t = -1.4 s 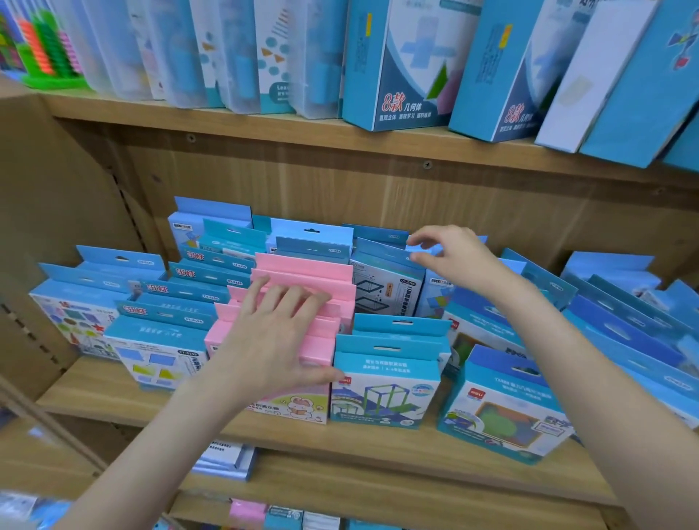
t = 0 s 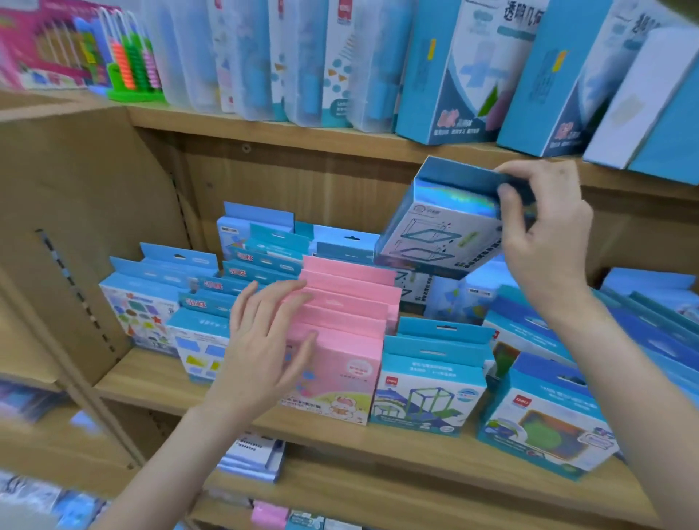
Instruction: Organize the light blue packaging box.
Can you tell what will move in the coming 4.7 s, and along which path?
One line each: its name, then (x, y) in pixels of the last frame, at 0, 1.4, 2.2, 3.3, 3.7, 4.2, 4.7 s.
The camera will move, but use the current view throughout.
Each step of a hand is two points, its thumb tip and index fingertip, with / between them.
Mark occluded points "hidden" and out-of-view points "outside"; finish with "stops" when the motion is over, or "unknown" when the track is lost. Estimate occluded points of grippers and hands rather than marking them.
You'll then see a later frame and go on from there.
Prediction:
dark blue parallelogram box: (450, 222) outside outside outside stops
teal box with purple tab: (675, 399) (675, 399) (675, 399) (649, 404) (674, 413) (642, 398) (567, 351)
left hand: (317, 325)/(312, 293) (497, 403)/(516, 352) (602, 401)/(574, 379) (613, 360)/(592, 356) (628, 369)/(607, 366) (600, 331)/(598, 323) (526, 309)/(530, 305)
right hand: (509, 183)/(498, 171) outside outside outside outside outside outside

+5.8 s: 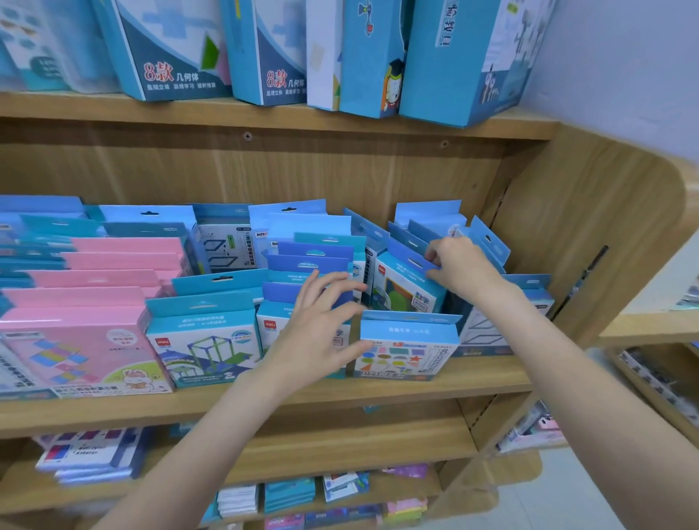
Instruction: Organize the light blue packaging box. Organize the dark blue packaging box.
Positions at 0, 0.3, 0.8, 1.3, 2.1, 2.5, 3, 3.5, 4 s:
light blue colorful shapes box: (404, 346) (402, 346) (369, 393) (222, 402) (48, 418) outside outside outside outside
teal box with purple tab: (407, 282) (412, 284) (443, 302) (322, 343) (312, 341) stops
light blue cartoon cat box: (38, 210) (38, 210) (38, 210) (38, 210) (38, 210) (38, 210) (38, 210) (38, 210) (13, 221)
left hand: (376, 340)/(365, 314) (372, 345)/(359, 318) (328, 381)/(328, 338) (176, 398)/(187, 351) outside outside outside outside outside
right hand: (428, 267)/(429, 263) (436, 256)/(437, 258) (470, 261)/(476, 270) (341, 301)/(342, 302) (54, 412)/(54, 325) outside outside (16, 193)/(40, 192) (24, 183)/(15, 179)

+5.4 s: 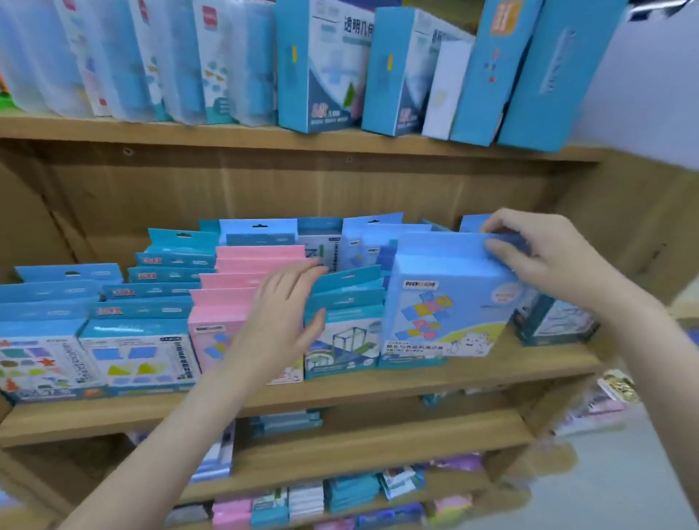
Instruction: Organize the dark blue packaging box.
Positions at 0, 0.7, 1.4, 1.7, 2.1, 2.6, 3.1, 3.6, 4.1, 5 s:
teal box with purple tab: (418, 333) (418, 333) (476, 315) (510, 303) (510, 303) (510, 303) (508, 319) (510, 318) (494, 319) (494, 319)
teal box with purple tab: (423, 284) (423, 284) (482, 279) (489, 278) (489, 278) (489, 278) (517, 271) (522, 269) (508, 272) (508, 272)
light blue cartoon cat box: (453, 297) (485, 350) (510, 354) (470, 358) (362, 336) (355, 343) (354, 341) (349, 330) (347, 328) (354, 333)
teal cube frame box: (344, 337) (362, 340) (407, 334) (411, 329) (427, 337) (417, 329) (426, 319) (434, 327) (427, 327) (437, 324)
teal cube frame box: (347, 281) (387, 282) (435, 278) (416, 278) (412, 278) (408, 278) (412, 275) (412, 275) (412, 275) (404, 275)
left hand: (325, 305)/(322, 271) (399, 326)/(389, 250) (443, 319)/(440, 248) (402, 295)/(389, 272) (359, 321)/(347, 291) (346, 337)/(330, 306) (340, 332)/(330, 296) (343, 323)/(323, 293) (330, 322)/(323, 286) (339, 316)/(334, 277)
right hand: (482, 242)/(481, 242) (496, 301)/(498, 306) (524, 307)/(524, 310) (487, 310)/(486, 315) (387, 295)/(383, 299) (421, 325)/(414, 299) (443, 316)/(442, 295) (458, 321)/(454, 299) (429, 323)/(426, 299) (411, 292)/(415, 285)

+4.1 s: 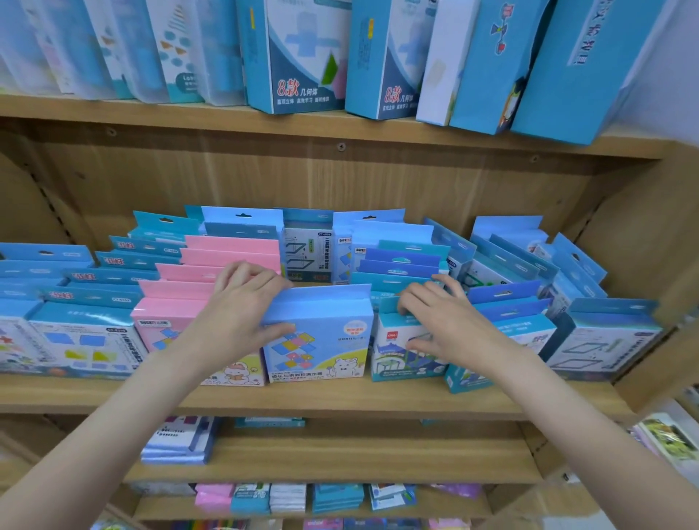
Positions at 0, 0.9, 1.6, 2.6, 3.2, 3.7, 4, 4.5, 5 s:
teal cube frame box: (407, 344) (414, 344) (424, 340) stops
teal cube frame box: (384, 284) (375, 286) (389, 292) (424, 294) (424, 295) (429, 288) stops
light blue cartoon cat box: (388, 235) (388, 235) (388, 235) (348, 255) (336, 270) (330, 280) (327, 276) (328, 277) (324, 272)
light blue cartoon cat box: (365, 220) (365, 220) (365, 220) (365, 220) (365, 220) (357, 242) (357, 244) (332, 227) (329, 245)
left hand: (289, 329)/(285, 288) (284, 327)/(292, 280) (333, 246)/(346, 223) (320, 216)/(334, 219) (303, 225)/(330, 225) (306, 256)/(328, 257) (304, 252)/(320, 257) (301, 246)/(320, 249) (213, 228)/(226, 229)
right hand: (406, 341)/(405, 314) (377, 307)/(385, 298) (384, 270)/(363, 263) (429, 275)/(426, 272) (393, 249)/(380, 261) (373, 224)/(363, 208) (371, 209)/(364, 214) (335, 199)/(326, 195) (286, 212)/(280, 206)

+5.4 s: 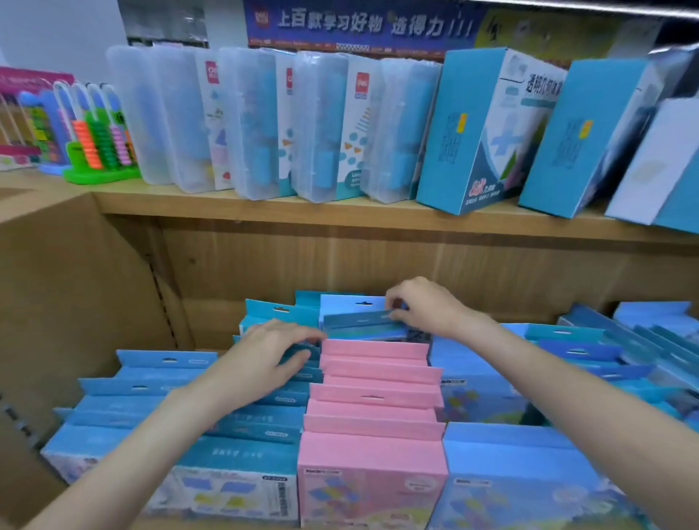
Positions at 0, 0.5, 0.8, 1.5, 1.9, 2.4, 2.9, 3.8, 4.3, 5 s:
dark blue parallelogram box: (364, 326) (357, 298) (342, 287) (551, 304) outside outside outside outside stops
left hand: (312, 352)/(326, 339) (259, 344)/(278, 327) (241, 351)/(260, 332) (344, 365)/(374, 342) (555, 458)/(528, 402) (685, 479)/(641, 395) outside/(693, 422) outside outside outside
right hand: (390, 310)/(388, 307) (420, 261)/(422, 258) (412, 252)/(412, 252) (653, 290)/(651, 283) outside outside outside outside outside outside

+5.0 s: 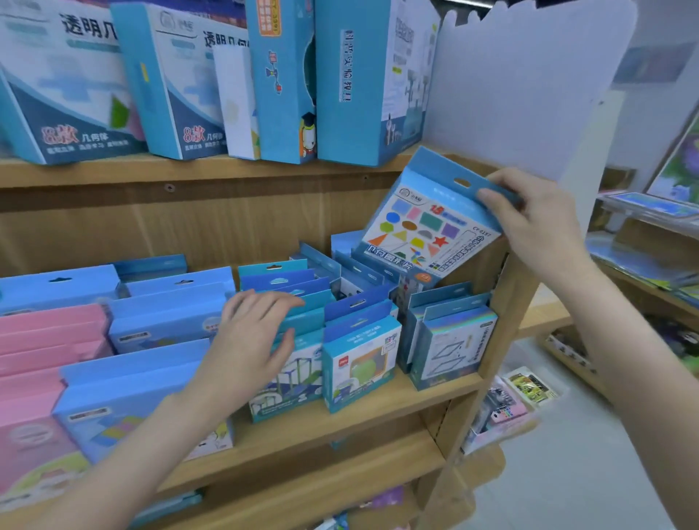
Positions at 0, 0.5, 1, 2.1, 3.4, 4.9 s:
light blue cartoon cat box: (167, 319) (167, 319) (167, 319) (167, 319) (167, 319) (152, 339)
light blue colorful shapes box: (434, 222) (301, 341) (24, 454) outside stops
light blue cartoon cat box: (58, 286) (58, 286) (58, 286) (47, 292) (61, 194) (127, 297)
left hand: (293, 326)/(301, 306) (134, 390)/(151, 351) outside outside outside outside/(13, 362)
right hand: (481, 184)/(472, 190) (298, 283)/(304, 296) outside outside/(1, 280) (41, 135)/(56, 138) (151, 362)/(167, 338)

